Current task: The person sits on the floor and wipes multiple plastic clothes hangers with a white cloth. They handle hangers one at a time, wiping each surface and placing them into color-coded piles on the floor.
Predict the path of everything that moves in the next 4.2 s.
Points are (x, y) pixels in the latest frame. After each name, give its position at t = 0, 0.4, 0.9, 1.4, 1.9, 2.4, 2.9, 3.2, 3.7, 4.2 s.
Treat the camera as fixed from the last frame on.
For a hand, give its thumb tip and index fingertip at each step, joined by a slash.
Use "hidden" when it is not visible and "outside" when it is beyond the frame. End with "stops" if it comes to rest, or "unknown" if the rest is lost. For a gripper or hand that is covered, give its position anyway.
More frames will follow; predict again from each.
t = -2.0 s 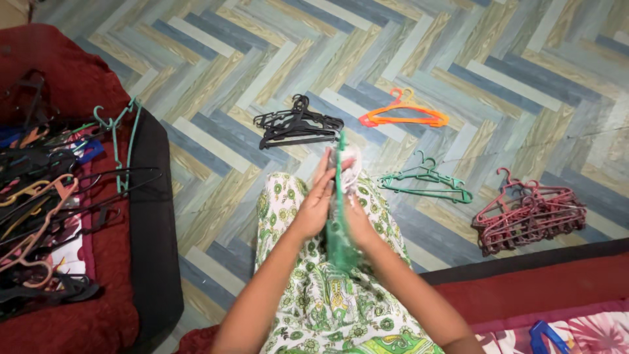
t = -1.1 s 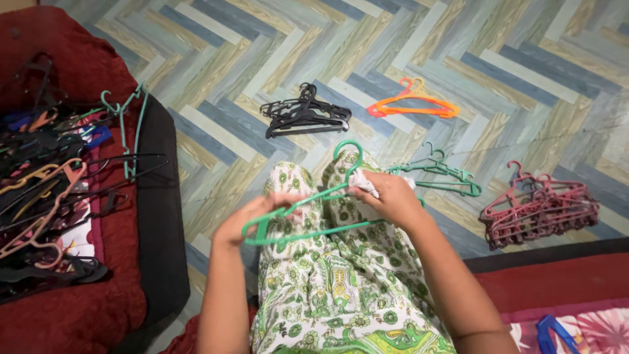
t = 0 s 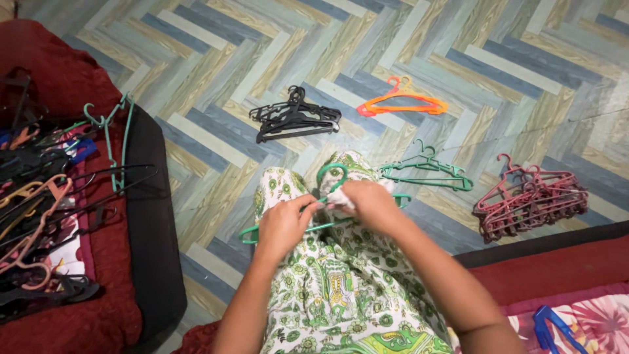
green plastic hanger: (324, 211) (313, 212) (315, 211) (326, 218) (319, 215) (309, 207) (310, 209) (306, 210) (329, 198) (333, 192)
white cloth: (346, 194) (363, 164) (353, 194) (332, 200) (339, 197) (410, 141) (365, 180) (367, 185) (395, 154) (380, 164)
left hand: (317, 204)/(315, 205) (303, 207)/(304, 211) (304, 206)/(304, 209) (313, 206)/(312, 207) (310, 206)/(310, 211) (290, 202)/(293, 207) (294, 201)/(295, 209) (288, 200)/(288, 206) (301, 198)/(308, 204) (306, 199)/(314, 203)
right hand: (335, 206)/(341, 195) (379, 159)/(372, 163) (360, 205)/(361, 196) (340, 210)/(339, 200) (339, 211)/(342, 196) (449, 145)/(429, 134) (372, 173)/(371, 173) (377, 191)/(373, 180) (413, 158)/(412, 145) (401, 157)/(391, 147)

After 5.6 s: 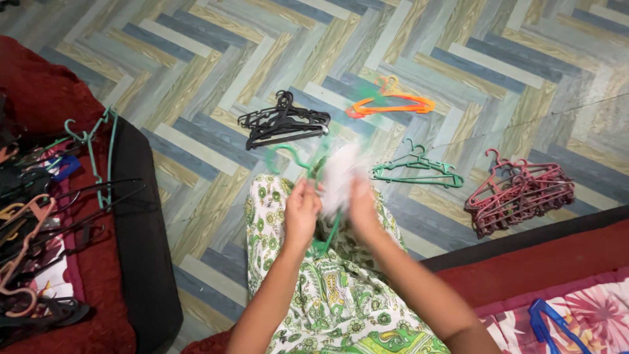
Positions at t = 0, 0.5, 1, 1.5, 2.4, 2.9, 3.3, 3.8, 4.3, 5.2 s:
green plastic hanger: (329, 172) (270, 154) (267, 151) (349, 166) (353, 179) (350, 180) (351, 178) (335, 152) (364, 162) (361, 158)
white cloth: (342, 175) (326, 205) (328, 218) (330, 168) (353, 160) (343, 175) (339, 178) (335, 172) (348, 163) (344, 163)
left hand: (308, 181)/(319, 190) (261, 183)/(276, 182) (256, 178)/(270, 178) (326, 203)/(325, 197) (330, 210)/(328, 207) (323, 206)/(321, 203) (330, 206)/(330, 203) (314, 193)/(312, 188) (327, 207)/(329, 214) (324, 205)/(328, 219)
right hand: (355, 175)/(350, 178) (332, 201)/(330, 210) (341, 201)/(330, 206) (352, 176)/(346, 171) (376, 157)/(362, 148) (350, 177)/(347, 165) (358, 177)/(346, 171) (342, 181)/(332, 173) (366, 162)/(358, 152) (355, 153)/(345, 151)

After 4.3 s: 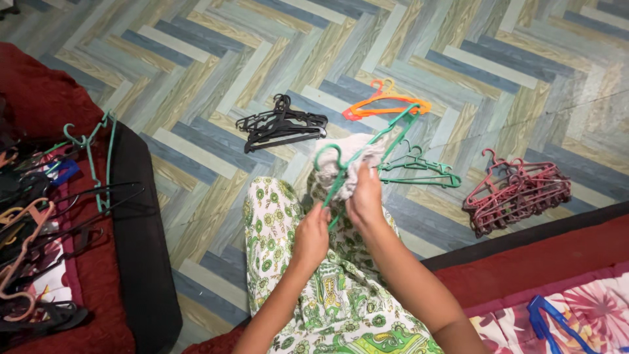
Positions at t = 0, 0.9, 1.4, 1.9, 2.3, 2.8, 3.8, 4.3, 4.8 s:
green plastic hanger: (362, 162) (358, 158) (360, 136) (348, 135) (279, 156) (293, 165) (251, 158) stops
white cloth: (346, 163) (342, 163) (319, 173) (329, 187) (320, 202) (323, 211) (316, 214) (330, 208) (329, 209)
left hand: (326, 208)/(328, 215) (322, 206)/(327, 220) (327, 208)/(320, 206) (337, 235)/(329, 234) (273, 187)/(294, 193) (285, 192)/(299, 203) (244, 189)/(262, 196) (258, 194)/(275, 201) (263, 197)/(280, 204)
right hand: (364, 162)/(355, 152) (353, 154)/(343, 152) (340, 170)/(333, 160) (345, 179)/(341, 170) (326, 194)/(323, 187) (331, 189)/(320, 189) (331, 208)/(326, 207) (344, 198)/(332, 197) (342, 192)/(328, 198)

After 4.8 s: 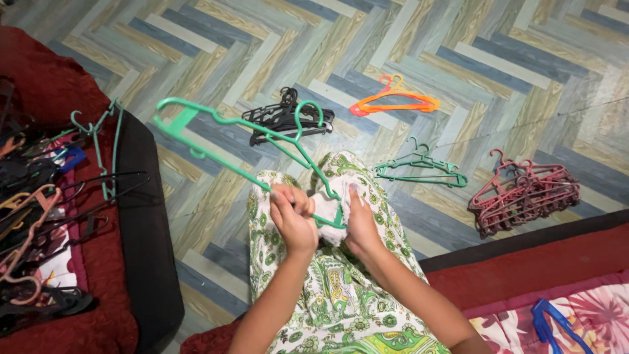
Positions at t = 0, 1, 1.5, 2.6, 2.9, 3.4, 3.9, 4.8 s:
green plastic hanger: (261, 154) (266, 158) (276, 205) (296, 223) (288, 221) (298, 199) (368, 159) (326, 155)
white cloth: (336, 206) (334, 200) (355, 189) (357, 188) (345, 197) (334, 205) (378, 165) (333, 201)
left hand: (273, 192)/(289, 200) (271, 186)/(287, 185) (324, 202)/(324, 193) (324, 201)/(323, 192) (309, 195)/(309, 185) (314, 180)/(314, 170) (304, 192)/(292, 178) (302, 186)/(314, 196)
right hand: (350, 191)/(335, 196) (333, 212)/(337, 202) (360, 198)/(360, 189) (384, 172)/(365, 169) (367, 190)/(354, 182) (336, 205)/(325, 209) (402, 158)/(385, 146) (339, 194)/(328, 194)

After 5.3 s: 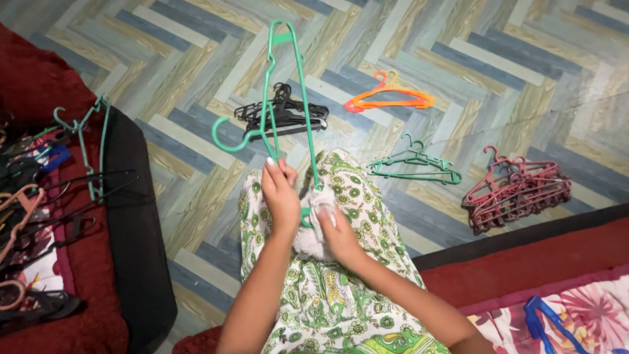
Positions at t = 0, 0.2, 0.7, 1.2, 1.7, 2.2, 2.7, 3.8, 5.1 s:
green plastic hanger: (285, 128) (277, 114) (258, 135) (255, 132) (255, 130) (246, 132) (347, 154) (387, 169) (421, 173)
white cloth: (314, 226) (325, 210) (336, 191) (333, 202) (330, 204) (333, 200) (398, 182) (461, 207) (402, 181)
left hand: (273, 161)/(289, 174) (272, 158)/(290, 165) (308, 185)/(300, 173) (309, 184)/(301, 180) (303, 185)/(295, 180) (307, 182)/(298, 177) (313, 207)/(320, 192) (350, 146)/(348, 126) (413, 146)/(409, 132)
right hand: (322, 210)/(317, 199) (333, 197)/(325, 191) (334, 196)/(337, 175) (339, 191)/(337, 179) (334, 194)/(332, 182) (337, 189)/(335, 177) (389, 199)/(402, 175) (474, 196)/(474, 178) (414, 171)/(410, 171)

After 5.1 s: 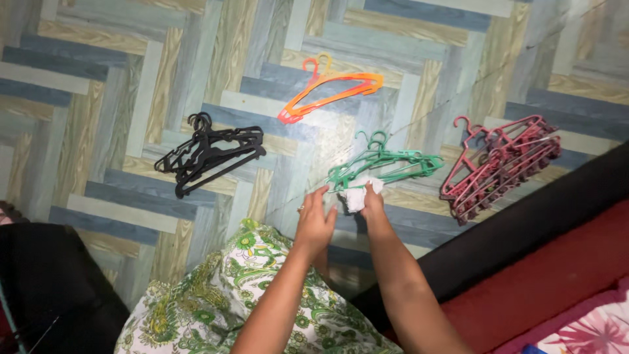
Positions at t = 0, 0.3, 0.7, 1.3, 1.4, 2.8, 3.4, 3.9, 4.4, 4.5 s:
green plastic hanger: (383, 165) (371, 165) stops
white cloth: (359, 195) (352, 199) (298, 221) outside outside outside (98, 340) outside outside outside
pale teal hanger: (6, 310) (6, 310) (6, 310) (6, 310) (6, 310) (77, 276) (162, 230) (157, 276) outside outside
black plastic hanger: hidden hidden hidden hidden hidden outside (80, 280) outside outside outside
left hand: (335, 207)/(326, 187) (333, 205)/(322, 185) (246, 276)/(237, 252) outside outside outside (97, 336)/(119, 320) outside outside outside
right hand: (369, 180)/(366, 178) (359, 184)/(357, 179) (309, 220)/(295, 210) outside outside outside (86, 331)/(87, 309) outside outside outside

